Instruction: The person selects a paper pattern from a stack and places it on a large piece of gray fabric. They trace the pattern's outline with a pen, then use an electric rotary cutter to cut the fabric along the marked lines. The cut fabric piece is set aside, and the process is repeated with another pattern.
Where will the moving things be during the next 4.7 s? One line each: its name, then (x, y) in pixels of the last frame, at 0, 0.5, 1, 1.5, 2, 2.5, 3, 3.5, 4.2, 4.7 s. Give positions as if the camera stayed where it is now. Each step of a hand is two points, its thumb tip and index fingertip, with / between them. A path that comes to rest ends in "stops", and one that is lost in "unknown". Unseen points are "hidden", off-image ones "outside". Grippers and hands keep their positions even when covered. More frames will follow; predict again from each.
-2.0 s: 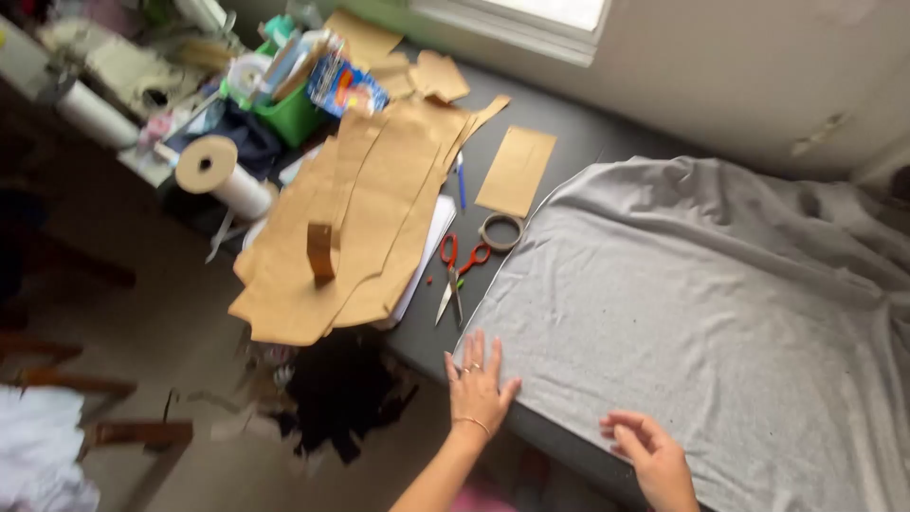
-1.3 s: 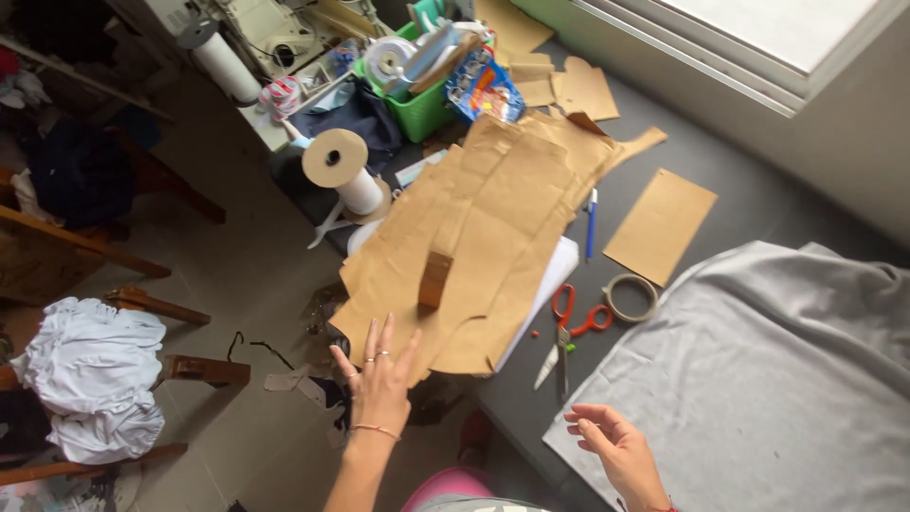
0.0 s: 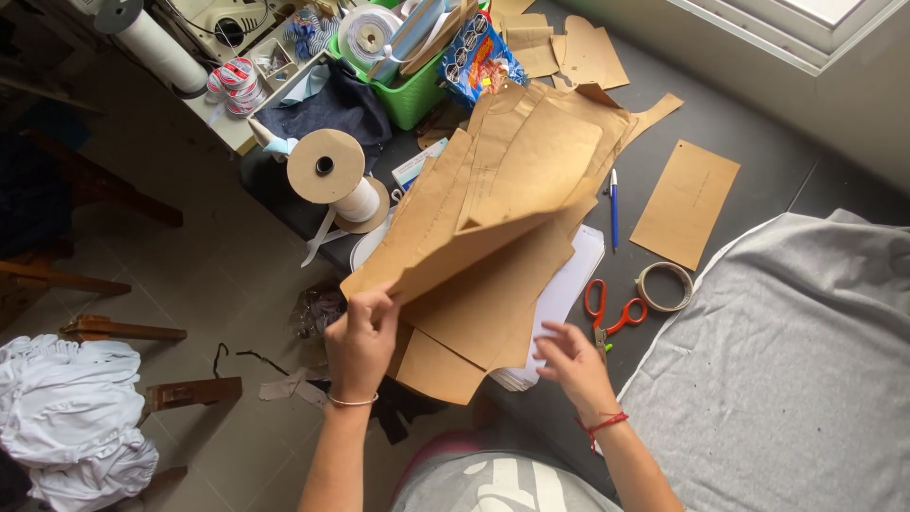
stack of brown paper patterns: (483, 206) (492, 211) (454, 183) (457, 183) (495, 198) (490, 190) (464, 194) (431, 186) (486, 170) (484, 172)
long brown paper pattern with folded corner: hidden hidden hidden hidden hidden (486, 293) (502, 250) (503, 220) (515, 238) hidden
brown paper bodice pattern: (491, 306) (478, 357) (517, 279) (500, 280) (491, 276) hidden hidden hidden hidden hidden
left hand: (396, 298)/(379, 308) (444, 339)/(456, 337) (390, 277)/(383, 278) (391, 284)/(385, 291) (420, 311)/(421, 291) (401, 298)/(408, 291) (388, 295)/(389, 287) (366, 292)/(365, 288) (411, 317)/(402, 298) (391, 298)/(389, 290)
right hand: (542, 341)/(540, 326) (521, 356)/(523, 336) (557, 381)/(553, 359) (534, 372)/(536, 342) (459, 324)/(460, 284) (516, 330)/(523, 307) (503, 309)/(534, 286) (511, 327)/(538, 278) (521, 326)/(546, 282) (517, 321)/(532, 302)

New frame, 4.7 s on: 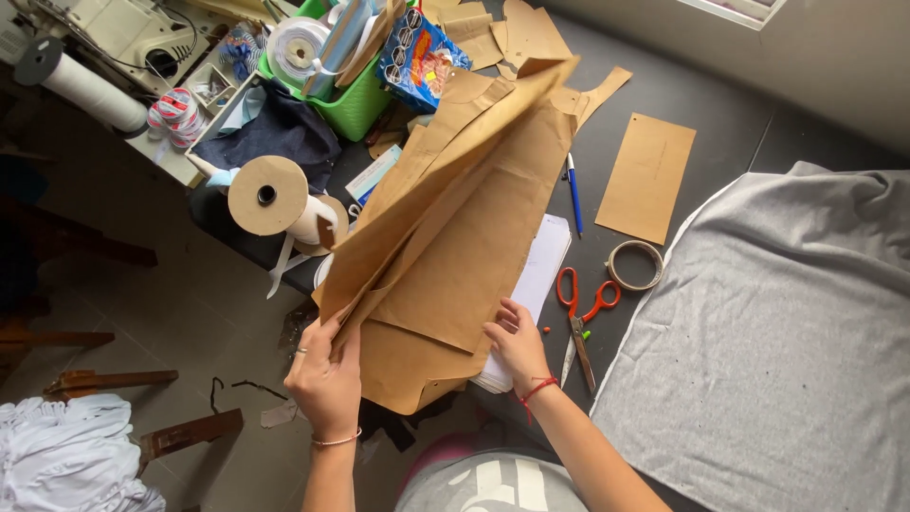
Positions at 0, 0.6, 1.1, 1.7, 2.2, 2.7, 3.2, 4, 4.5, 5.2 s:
stack of brown paper patterns: (427, 178) (405, 189) (451, 201) (453, 206) (454, 207) (452, 220) (457, 228) stops
long brown paper pattern with folded corner: hidden hidden hidden hidden (471, 331) (645, 215) outside (784, 419) (770, 456) (757, 456)
left hand: (347, 325)/(342, 318) (355, 325)/(337, 327) (402, 337)/(403, 326) (407, 341)/(404, 327) (406, 344)/(410, 328) (449, 383)/(453, 357) (707, 418)/(676, 383) (758, 436)/(733, 428) (665, 456)/(668, 418) (640, 449)/(643, 436)
right hand: (486, 324)/(501, 300) (470, 308)/(468, 283) (484, 316)/(506, 287) (478, 317)/(520, 288) (488, 300)/(496, 291) (670, 335)/(686, 324) (808, 462)/(839, 488) outside outside outside

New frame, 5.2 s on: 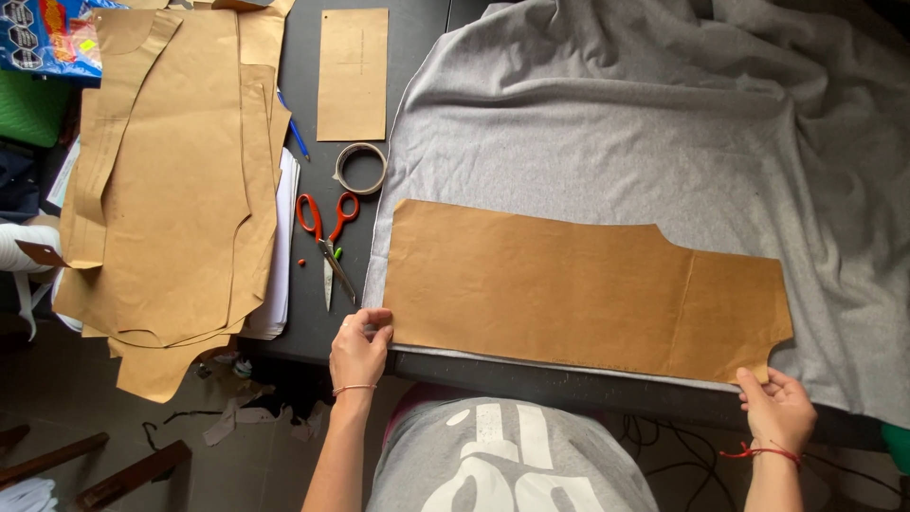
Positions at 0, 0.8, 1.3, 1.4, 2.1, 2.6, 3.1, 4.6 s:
long brown paper pattern with folded corner: (583, 294) (577, 296) (560, 296) (562, 295) (562, 287) stops
blue pen with white cap: (294, 128) (294, 128) (294, 128) (294, 128) (294, 128) (294, 128) (263, 138) (418, 179)
left hand: (386, 331)/(390, 319) (376, 328)/(379, 320) (376, 334)/(387, 316) (389, 332)/(412, 311) (472, 345)/(428, 283) (440, 337)/(414, 282) (451, 346)/(425, 284) (449, 342)/(425, 281)
right hand: (742, 369)/(761, 370) (732, 372)/(751, 373) (731, 373)/(748, 374) (732, 375)/(750, 377) (700, 301)/(737, 285) (313, 178)/(308, 171) (287, 167)/(290, 168) (391, 186)/(389, 185)

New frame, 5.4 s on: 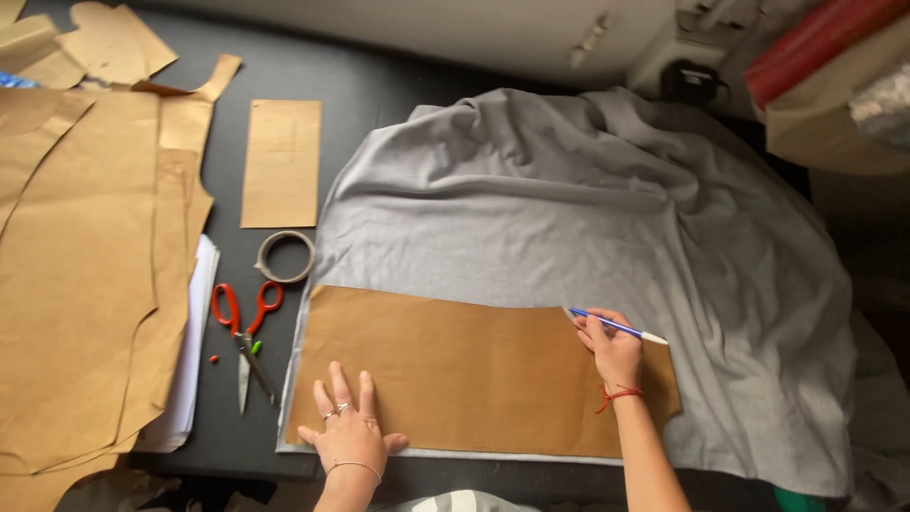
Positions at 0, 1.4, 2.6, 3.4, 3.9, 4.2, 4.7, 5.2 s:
long brown paper pattern with folded corner: (481, 377) (481, 377) (481, 377) outside outside outside outside hidden
blue pen with white cap: (619, 326) (710, 391) (721, 461) stops
left hand: (403, 442)/(363, 375) (628, 422)/(652, 385) (661, 462)/(686, 402) outside outside outside outside outside
right hand: (591, 318)/(588, 315) (699, 370)/(702, 359) (717, 451)/(722, 485) outside outside outside outside outside

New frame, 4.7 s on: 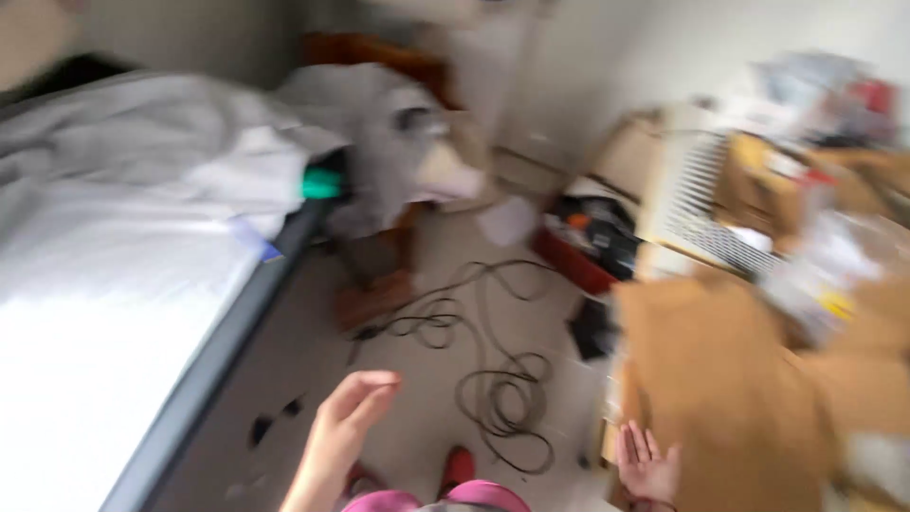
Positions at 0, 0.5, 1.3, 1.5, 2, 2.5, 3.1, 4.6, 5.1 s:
blue pen with white cap: (253, 236) (253, 236) (221, 252) (211, 257) (29, 375) outside outside (18, 397) (156, 273)
small piece of masking tape: hidden hidden hidden hidden hidden hidden hidden outside (145, 301)
left hand: (387, 391)/(395, 382) (108, 495)/(123, 483) outside outside outside outside outside outside outside
right hand: (673, 439)/(647, 429) (320, 312)/(320, 298) unknown

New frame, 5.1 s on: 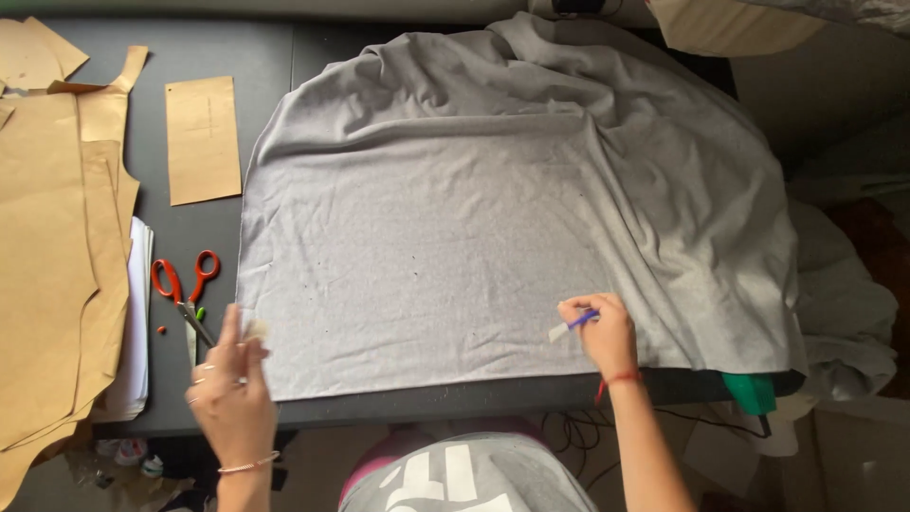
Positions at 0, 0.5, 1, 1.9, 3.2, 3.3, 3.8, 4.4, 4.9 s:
blue pen with white cap: (583, 319) (604, 264) (624, 232) stops
roll of masking tape: (250, 341) (176, 364) stops
small piece of masking tape: (557, 333) (577, 307) (577, 307) (577, 307) (577, 307) (577, 307) (577, 307) (577, 307) hidden
green electric rotary cutter: (751, 393) (751, 393) (756, 384) (749, 473) (648, 398) (645, 393) (620, 368) (662, 361) (660, 312)
left hand: (259, 346)/(240, 318) (250, 366)/(242, 336) (548, 348)/(558, 312) (585, 355)/(602, 321) (581, 375)/(595, 362) (581, 374)/(594, 362) (577, 372)/(588, 360) (592, 341)/(586, 338) (593, 316)/(598, 311)
right hand: (562, 313)/(563, 314) (603, 273)/(633, 269) (753, 393)/(780, 373) (726, 471)/(737, 455) (617, 386)/(630, 386) (613, 380)/(628, 383) (602, 342)/(614, 353) (637, 355)/(647, 353) (630, 308)/(640, 306)

